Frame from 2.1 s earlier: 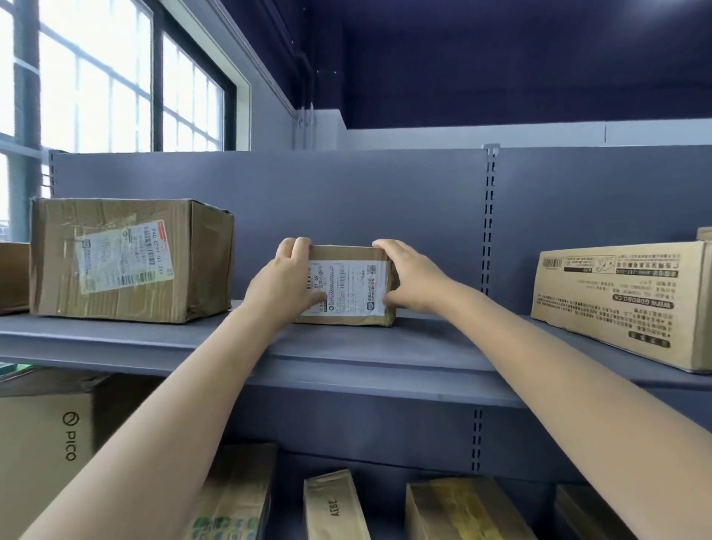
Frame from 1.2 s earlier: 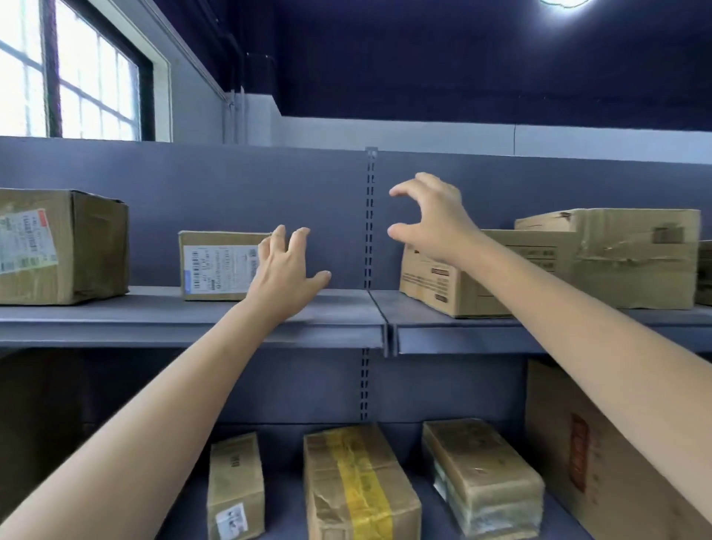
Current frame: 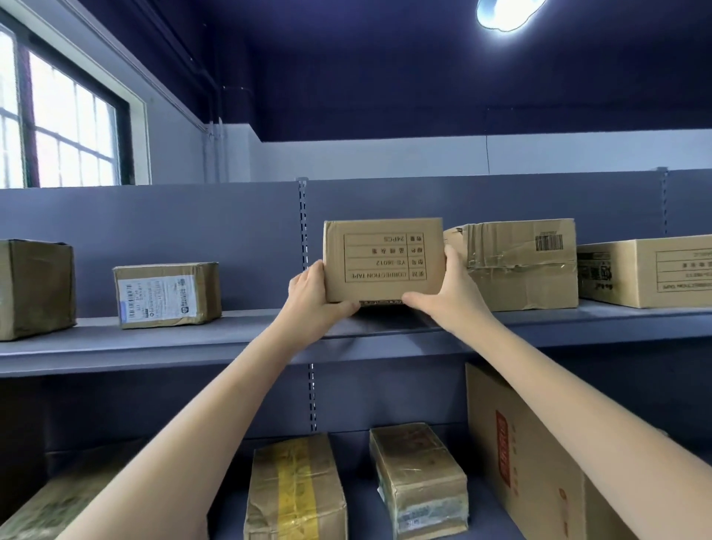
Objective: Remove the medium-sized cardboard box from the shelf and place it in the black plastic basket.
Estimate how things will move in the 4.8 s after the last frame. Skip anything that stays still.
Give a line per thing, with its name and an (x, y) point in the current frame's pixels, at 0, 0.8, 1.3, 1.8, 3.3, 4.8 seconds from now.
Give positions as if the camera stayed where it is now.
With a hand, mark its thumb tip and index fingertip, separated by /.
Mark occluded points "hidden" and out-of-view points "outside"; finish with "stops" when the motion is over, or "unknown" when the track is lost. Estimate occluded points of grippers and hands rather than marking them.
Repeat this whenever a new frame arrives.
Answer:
correction tape carton with slanted label: (384, 262) (390, 235) (379, 251) (369, 279) (355, 302) outside
left hand: (355, 302)/(336, 279) (338, 276)/(311, 214) (310, 298)/(281, 275) (263, 275)/(252, 265) (262, 355)/(284, 352) outside
right hand: (401, 294)/(429, 245) (402, 293)/(454, 184) (461, 270)/(458, 270) (468, 289)/(451, 284) (394, 375)/(393, 343) outside

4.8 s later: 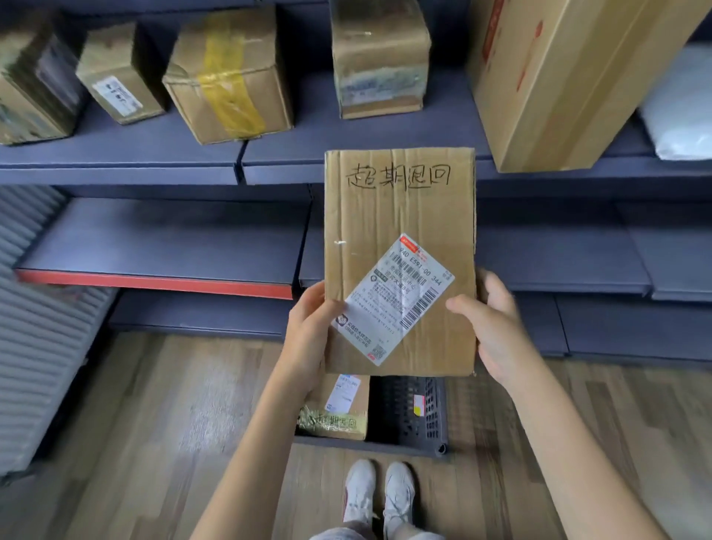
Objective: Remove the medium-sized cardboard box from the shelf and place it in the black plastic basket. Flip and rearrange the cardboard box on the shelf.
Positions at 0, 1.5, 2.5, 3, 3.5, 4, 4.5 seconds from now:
correction tape carton with slanted label: (400, 262) (403, 383) (399, 392) stops
left hand: (345, 306)/(356, 288) (378, 399)/(378, 393) (382, 407)/(382, 403) (385, 409)/(381, 405) (389, 398)/(379, 378) (387, 342)/(379, 314) (359, 236)/(346, 192)
right hand: (448, 300)/(450, 268) (415, 401)/(428, 392) (414, 410)/(423, 399) (413, 414)/(422, 399) (408, 402)/(420, 383) (409, 343)/(423, 318) (402, 242)/(419, 192)

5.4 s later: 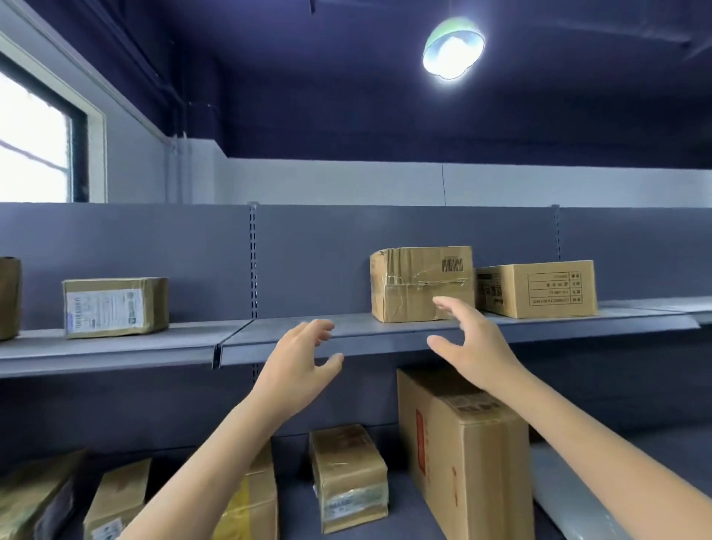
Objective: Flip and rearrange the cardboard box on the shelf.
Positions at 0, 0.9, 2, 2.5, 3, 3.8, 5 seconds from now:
dented cardboard box with red print: (423, 283) (423, 283) (426, 266) (426, 268) (419, 280) (410, 274) (401, 266)
left hand: (340, 346)/(334, 316) (412, 292)/(397, 269) (404, 273)/(392, 260) (410, 244)/(392, 233) (402, 284)/(374, 258) (392, 250)/(377, 226) (377, 238)/(372, 200)
right hand: (426, 332)/(428, 291) (494, 298)/(492, 273) (461, 276)/(474, 249) (479, 226)/(490, 207) (461, 253)/(482, 225) (458, 296)/(460, 300) (435, 293)/(445, 300)

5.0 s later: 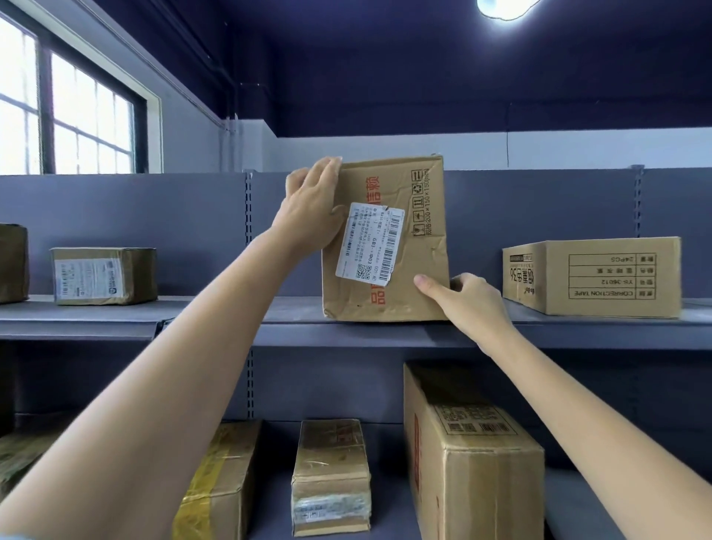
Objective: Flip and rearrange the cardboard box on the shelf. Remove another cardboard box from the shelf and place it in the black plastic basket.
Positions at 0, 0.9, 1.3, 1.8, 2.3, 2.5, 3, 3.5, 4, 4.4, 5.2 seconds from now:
dented cardboard box with red print: (385, 239) (332, 262) (340, 265) (340, 263) (316, 264) stops
correction tape carton with black BoBo print: (593, 276) (593, 276) (593, 276) (593, 276) (593, 276) (593, 276) (587, 278) (604, 226) (613, 211) (632, 223) (612, 238)
left hand: (339, 200)/(334, 150) (282, 286)/(261, 248) (301, 282)/(274, 249) (292, 275)/(273, 237) (424, 253)/(416, 213) (502, 262)/(488, 222) (559, 302)/(543, 292) (597, 244)/(595, 203) (671, 207)/(630, 159) (576, 238)/(535, 197) (541, 271)/(523, 246)
right hand: (415, 274)/(438, 284) (373, 273)/(393, 233) (378, 279)/(387, 254) (396, 274)/(412, 244) (549, 260)/(549, 234) (647, 251)/(634, 229) (652, 296)/(652, 277) (641, 266)/outside (664, 260)/outside outside outside

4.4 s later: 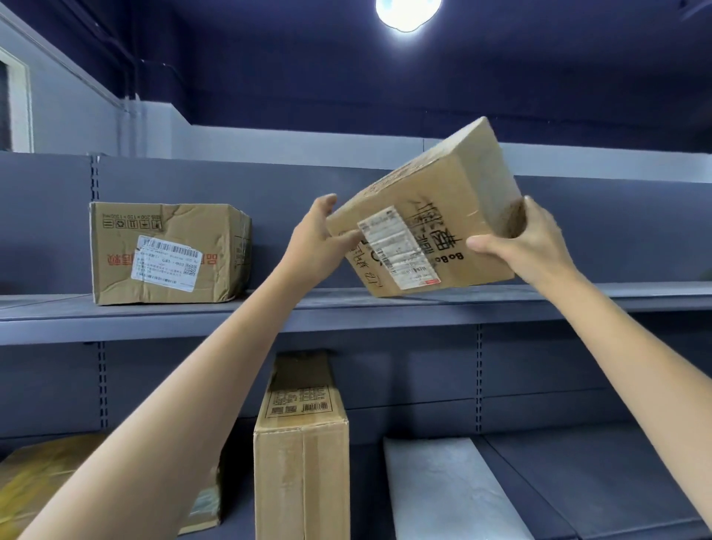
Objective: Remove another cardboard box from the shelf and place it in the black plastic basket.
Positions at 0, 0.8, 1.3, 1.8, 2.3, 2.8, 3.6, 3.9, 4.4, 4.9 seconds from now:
correction tape carton with black BoBo print: (428, 217) (409, 229) (326, 237) (239, 221) (172, 265) (143, 351) outside outside outside outside
left hand: (361, 228)/(335, 191) (324, 258)/(314, 234) (270, 243)/(207, 234) (209, 279)/(179, 229) (137, 309)/(123, 248) (91, 403)/(92, 297) outside outside outside outside
right hand: (462, 237)/(498, 207) (478, 248)/(473, 251) (393, 287)/(386, 286) (313, 298)/(371, 263) (215, 369)/(263, 313) (201, 418)/(249, 341) outside outside outside outside

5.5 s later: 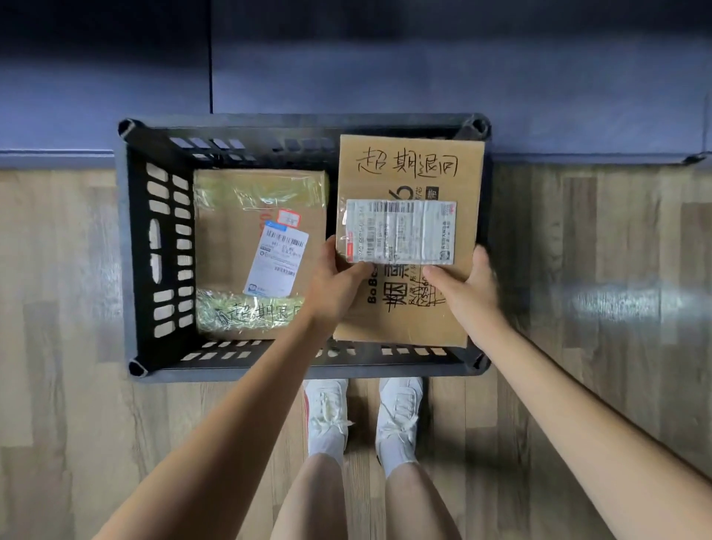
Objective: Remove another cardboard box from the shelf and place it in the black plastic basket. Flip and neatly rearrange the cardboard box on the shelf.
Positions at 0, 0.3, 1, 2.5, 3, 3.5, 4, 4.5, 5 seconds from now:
correction tape carton with black BoBo print: (407, 241) (401, 233) (390, 237) hidden hidden hidden hidden hidden hidden
right hand: (427, 267)/(448, 248) (418, 255)/(451, 237) (404, 258)/(439, 238) unknown

